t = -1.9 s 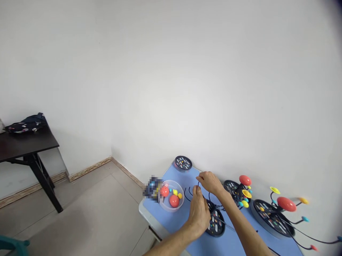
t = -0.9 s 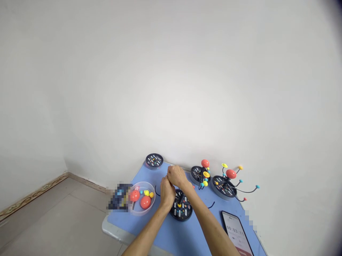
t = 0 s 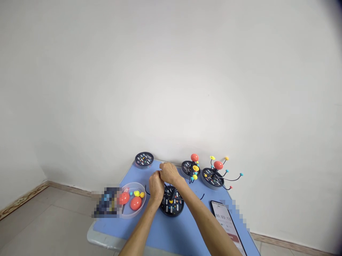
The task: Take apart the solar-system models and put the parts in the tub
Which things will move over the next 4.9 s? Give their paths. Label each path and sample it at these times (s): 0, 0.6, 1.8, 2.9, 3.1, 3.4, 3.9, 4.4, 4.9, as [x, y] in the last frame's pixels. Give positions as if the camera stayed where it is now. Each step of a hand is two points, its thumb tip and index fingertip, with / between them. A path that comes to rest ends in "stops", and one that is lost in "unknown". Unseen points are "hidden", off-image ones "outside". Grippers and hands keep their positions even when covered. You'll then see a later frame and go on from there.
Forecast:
left hand: [159, 176]/[163, 176] [159, 176]/[163, 176] [158, 176]/[162, 176] [150, 189]/[155, 177] [126, 213]/[132, 200] [116, 223]/[122, 211] [141, 216]/[145, 204] [165, 183]/[169, 183] [166, 181]/[171, 182]
right hand: [162, 171]/[161, 171] [161, 172]/[160, 174] [161, 172]/[159, 174] [159, 182]/[157, 184] [143, 198]/[139, 201] [135, 201]/[131, 205] [157, 174]/[154, 179] [171, 173]/[171, 176] [172, 176]/[171, 180]

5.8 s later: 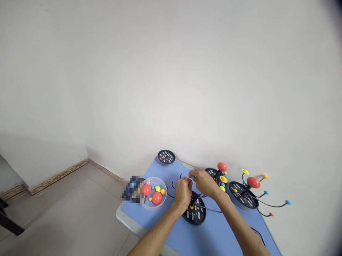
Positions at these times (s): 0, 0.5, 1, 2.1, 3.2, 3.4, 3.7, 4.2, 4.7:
small blue planet ball: [192, 178] hidden hidden [154, 201] stops
left hand: [188, 183]/[192, 186] [186, 189]/[189, 182] [155, 219]/[162, 213] [195, 200]/[197, 190] [197, 190]/[201, 192] stops
right hand: [198, 179]/[189, 179] [186, 171]/[183, 171] [153, 192]/[149, 192] [206, 180]/[204, 183] [206, 187]/[202, 190] [204, 185]/[203, 190] [206, 187]/[200, 189] [205, 185]/[203, 191] [205, 185]/[204, 190]

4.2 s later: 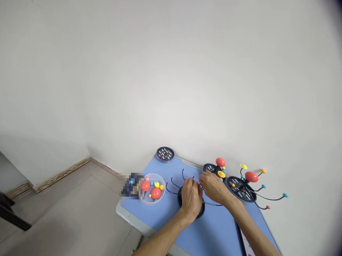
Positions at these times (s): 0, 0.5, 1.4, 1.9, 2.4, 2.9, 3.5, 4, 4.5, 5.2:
left hand: [195, 186]/[200, 189] [195, 186]/[199, 188] [195, 186]/[200, 188] [198, 200]/[201, 187] [144, 165]/[144, 167] [143, 165]/[146, 171] [142, 165]/[147, 167] [148, 171]/[151, 175] [146, 175]/[151, 174] [143, 168]/[145, 165]
right hand: [203, 180]/[201, 186] [203, 180]/[202, 185] [204, 172]/[202, 173] [180, 163]/[177, 162] [166, 165]/[165, 164] [151, 181]/[149, 187] [147, 212]/[144, 211] [156, 181]/[154, 182] [157, 183]/[155, 184] [203, 174]/[202, 182]

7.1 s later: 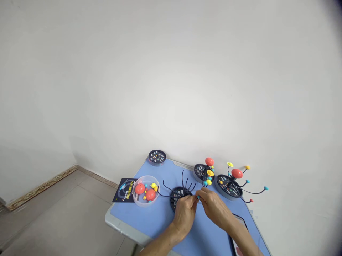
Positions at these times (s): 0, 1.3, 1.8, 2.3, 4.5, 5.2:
small blue planet ball: [198, 197] hidden hidden hidden hidden [152, 185]
left hand: [195, 198]/[201, 204] [195, 198]/[202, 202] [195, 199]/[201, 204] [193, 200]/[200, 205] [165, 215]/[168, 218] [182, 194]/[187, 191]
right hand: [203, 196]/[197, 202] [203, 197]/[196, 201] [202, 199]/[195, 200] [199, 195]/[197, 201] [162, 214]/[158, 219] [189, 188]/[187, 188]

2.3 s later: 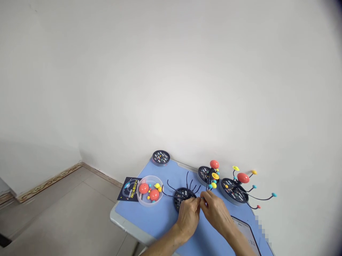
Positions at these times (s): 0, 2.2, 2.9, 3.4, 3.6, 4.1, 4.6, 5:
left hand: [198, 202]/[204, 208] [169, 216]/[172, 219] [186, 196]/[191, 193] stops
right hand: [204, 198]/[201, 203] [167, 215]/[162, 220] [193, 190]/[191, 190] [192, 191]/[191, 193] [194, 187]/[192, 190] [192, 190]/[190, 192] stops

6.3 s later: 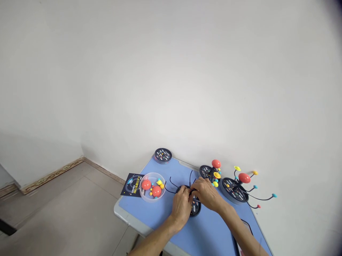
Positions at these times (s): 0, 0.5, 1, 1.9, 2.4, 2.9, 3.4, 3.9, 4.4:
short black curved rod: hidden hidden [194, 194] [173, 252] outside [147, 201] [147, 198] [147, 195] [147, 193]
left hand: [190, 194]/[194, 194] [190, 195]/[194, 193] [191, 195]/[193, 187] [171, 253]/[174, 255] outside [149, 202]/[152, 201] [143, 187]/[149, 185] [153, 191]/[156, 185] [187, 197]/[191, 190]
right hand: [196, 191]/[193, 196] [193, 180]/[194, 182] [198, 194]/[197, 194] [183, 247]/[175, 255] outside unknown

